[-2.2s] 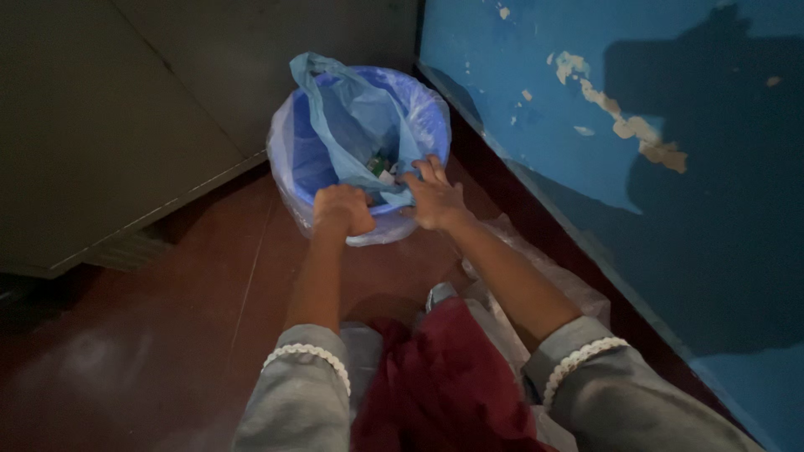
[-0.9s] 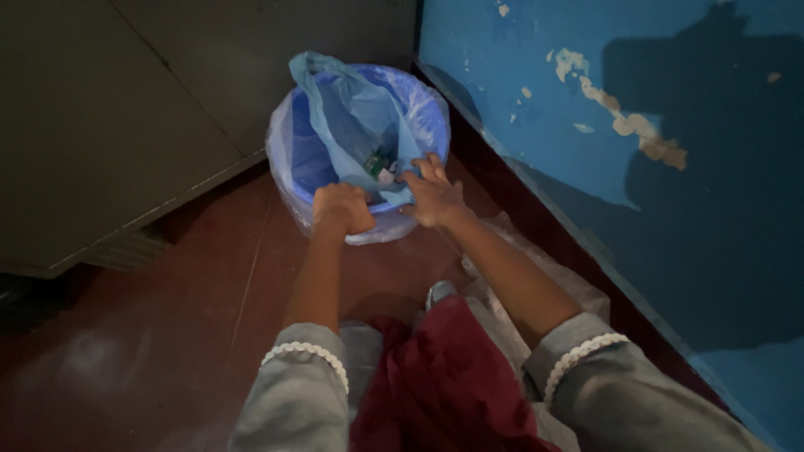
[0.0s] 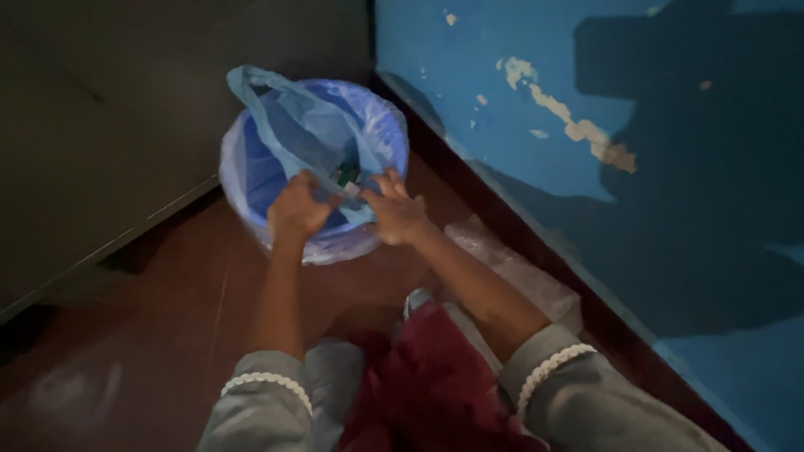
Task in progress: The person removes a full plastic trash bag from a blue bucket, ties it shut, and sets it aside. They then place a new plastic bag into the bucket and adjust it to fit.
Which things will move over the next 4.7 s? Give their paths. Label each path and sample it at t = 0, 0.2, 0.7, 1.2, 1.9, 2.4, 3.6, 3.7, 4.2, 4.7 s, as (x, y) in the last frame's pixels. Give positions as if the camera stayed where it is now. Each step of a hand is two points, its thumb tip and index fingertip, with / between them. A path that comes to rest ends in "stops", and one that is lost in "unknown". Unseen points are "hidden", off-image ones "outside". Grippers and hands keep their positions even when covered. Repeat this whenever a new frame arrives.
light blue trash bag: (315, 148) (320, 145) (329, 146) (343, 163) (331, 173) (329, 183) (317, 159) (315, 157) (321, 188) (321, 188)
left hand: (341, 197)/(314, 181) (333, 182)/(295, 155) (334, 179)/(312, 162) (332, 178)/(304, 170) (308, 186)/(300, 187) (295, 200)/(284, 170) (299, 137)/(292, 144) (284, 116)/(282, 127) (203, 183)/(177, 182) (239, 245)/(271, 248)
right hand: (367, 232)/(361, 199) (368, 233)/(362, 195) (369, 235)/(363, 198) (368, 233)/(363, 197) (387, 200)/(376, 192) (366, 172)/(344, 160) (370, 196)/(365, 172) (374, 198)/(369, 173) (420, 171)/(428, 170) (420, 187)/(428, 177)

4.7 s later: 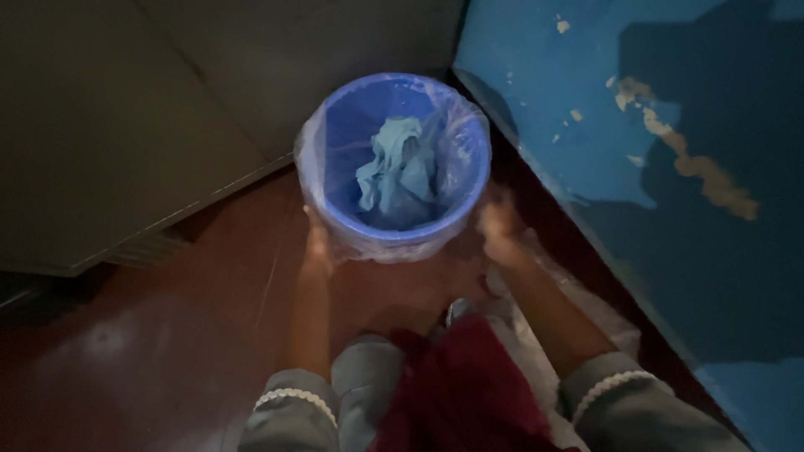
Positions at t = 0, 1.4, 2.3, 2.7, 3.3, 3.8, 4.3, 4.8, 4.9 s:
blue plastic bucket: (394, 163) (401, 162) (387, 162) (394, 161) (418, 183) stops
light blue trash bag: (398, 172) (422, 124) (387, 195) (399, 190) (419, 209) stops
clear plastic bin liner: (392, 169) (397, 165) (389, 171) (398, 173) (403, 170) (407, 172) (413, 170) (413, 165) (418, 163)
left hand: (304, 207)/(328, 217) (326, 193)/(296, 158) (328, 180)/(298, 154) (327, 194)/(300, 162) (318, 212)/(321, 227) (351, 224)/(355, 219) (374, 209)/(377, 206) (396, 226)/(396, 208) (400, 226)/(400, 206)
right hand: (487, 186)/(495, 179) (459, 32)/outside (406, 201)/(370, 190) (397, 234)/(396, 220) (514, 166)/(532, 154) (458, 247)/(448, 251) (468, 226)/(460, 219) (469, 220)/(469, 203) (477, 211)/(480, 197)

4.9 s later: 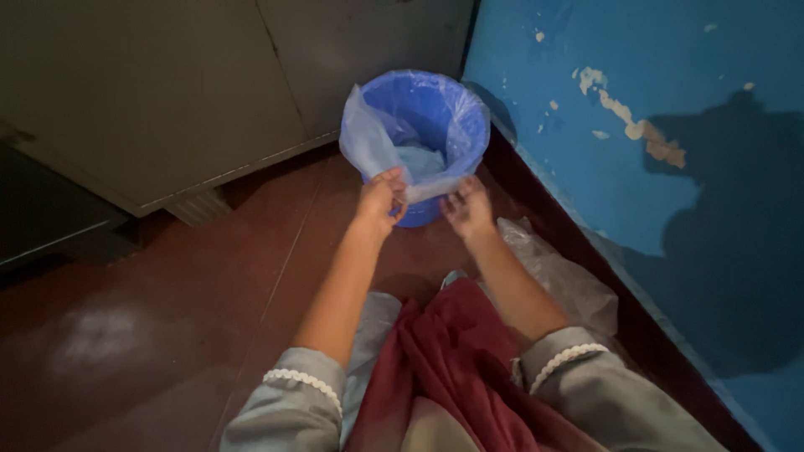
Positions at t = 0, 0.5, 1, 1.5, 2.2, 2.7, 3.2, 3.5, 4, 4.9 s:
clear plastic bin liner: (415, 138) (415, 133) (413, 123) (406, 119) (397, 101) (399, 130) (380, 129) (382, 123) (378, 130) (379, 136)
left hand: (398, 182)/(398, 169) (408, 174)/(407, 147) (396, 159)/(393, 131) (392, 138)/(354, 98) (435, 137)/(421, 103) (429, 187)/(436, 177) (384, 195)/(393, 165) (431, 145)/(425, 136) (395, 148)/(394, 136) (428, 139)/(425, 140)
right hand: (464, 180)/(467, 170) (454, 202)/(445, 181) (480, 130)/(480, 129) (441, 127)/(441, 117) (494, 121)/(490, 98) (467, 150)/(465, 146) (432, 159)/(427, 153) (430, 132)/(430, 126) (465, 161)/(462, 152) (458, 161)/(456, 148)

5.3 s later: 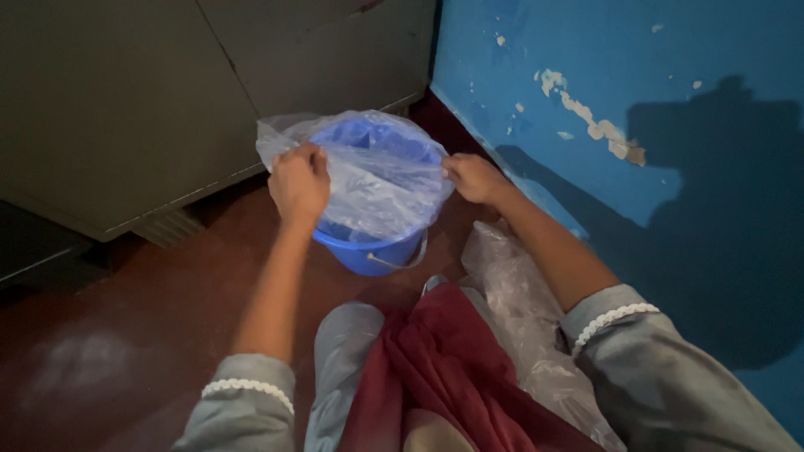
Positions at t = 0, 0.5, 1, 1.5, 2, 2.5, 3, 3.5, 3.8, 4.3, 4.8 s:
light blue trash bag: (353, 148) (353, 148) (353, 148) (353, 148) (353, 148) (353, 148) (353, 148) (356, 184) (358, 204) (360, 213) (369, 186)
clear plastic bin liner: (359, 175) (370, 160) (370, 161) (365, 135) (374, 130) (349, 135) (360, 105) (358, 168) (354, 109) (348, 107) (346, 80)
left hand: (323, 153)/(316, 146) (430, 227)/(429, 189) (426, 197)/(417, 172) (302, 144)/(258, 146) (275, 93)/(280, 88) (341, 197)/(357, 150) (254, 115)/(222, 64) (259, 184)/(189, 124) (220, 118)/(215, 103) outside (291, 141)/(195, 95)
right hand: (445, 174)/(446, 173) (453, 122)/(444, 114) (454, 152)/(452, 126) (437, 66)/(423, 50) (439, 48)/(420, 31) (435, 68)/(416, 63) (536, 7)/outside (468, 159)/(465, 139) outside outside (459, 107)/(491, 39)

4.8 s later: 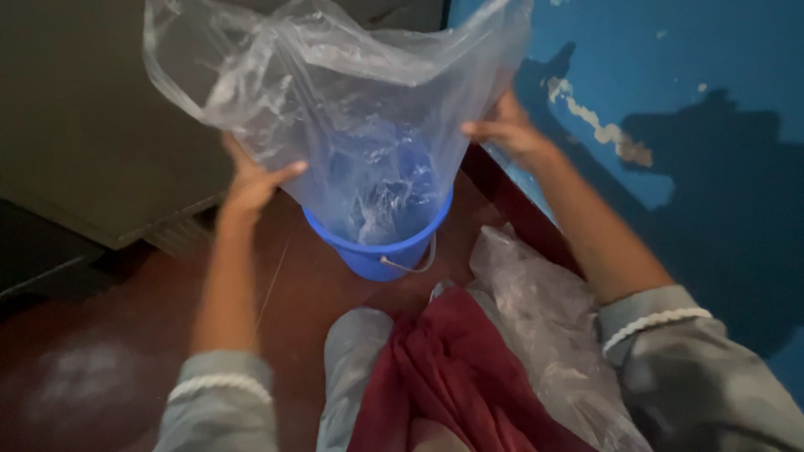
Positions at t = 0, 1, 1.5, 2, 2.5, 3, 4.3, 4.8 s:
light blue trash bag: (381, 205) (384, 230) (380, 232) (369, 242) (378, 230) (383, 225) (391, 237) hidden
clear plastic bin liner: (359, 110) (386, 136) (375, 136) (366, 129) (370, 154) (350, 127) (381, 142) (343, 203)
left hand: (307, 165)/(223, 124) (407, 153)/(396, 126) (366, 84)/(327, 33) (352, 144)/(243, 63) (376, 76)/(359, 46) (398, 183)/(350, 111) (400, 248)/(354, 191) (403, 229)/(379, 196)

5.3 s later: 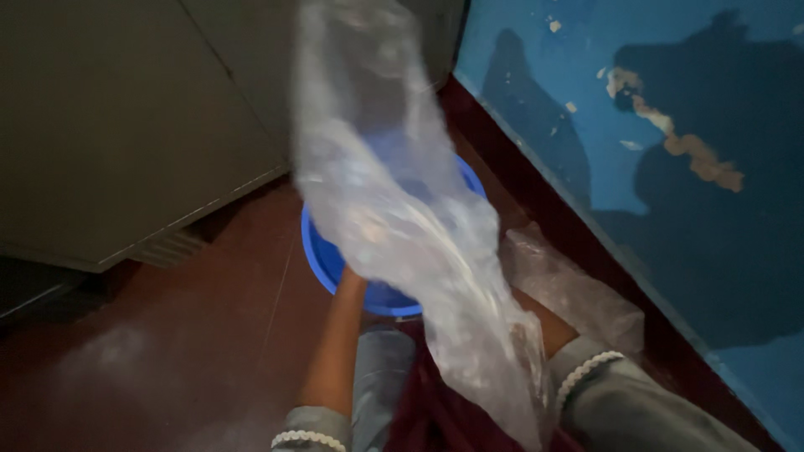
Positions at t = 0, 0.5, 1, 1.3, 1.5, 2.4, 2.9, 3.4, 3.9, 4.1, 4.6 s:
light blue trash bag: hidden hidden hidden (399, 263) (397, 263) (403, 265) (400, 259) (374, 259) (387, 273) (391, 277) (400, 269)
clear plastic bin liner: (402, 213) (472, 249) (343, 175) (405, 148) (399, 145) (425, 183) (418, 159) (416, 165) (381, 174) (373, 173) (384, 165)
left hand: (401, 237)/(374, 208) (394, 245)/(376, 225) (386, 235)/(376, 228) (375, 227)/(371, 225) (374, 221)/(371, 219) (399, 213)/(373, 183) (378, 201)/(368, 186) (425, 185)/(431, 180) (374, 285)/(330, 197) (406, 274)/(372, 206) (413, 234)/(380, 178)
right hand: (419, 277)/(411, 264) (414, 225)/(407, 214) (411, 120)/(406, 121) (503, 97)/(516, 94) (438, 178)/(465, 168) (378, 211)/(348, 209) (382, 207)/(353, 177) (393, 223)/(398, 195) (388, 224)/(386, 204) (377, 224)/(373, 203) (373, 224)/(366, 201)

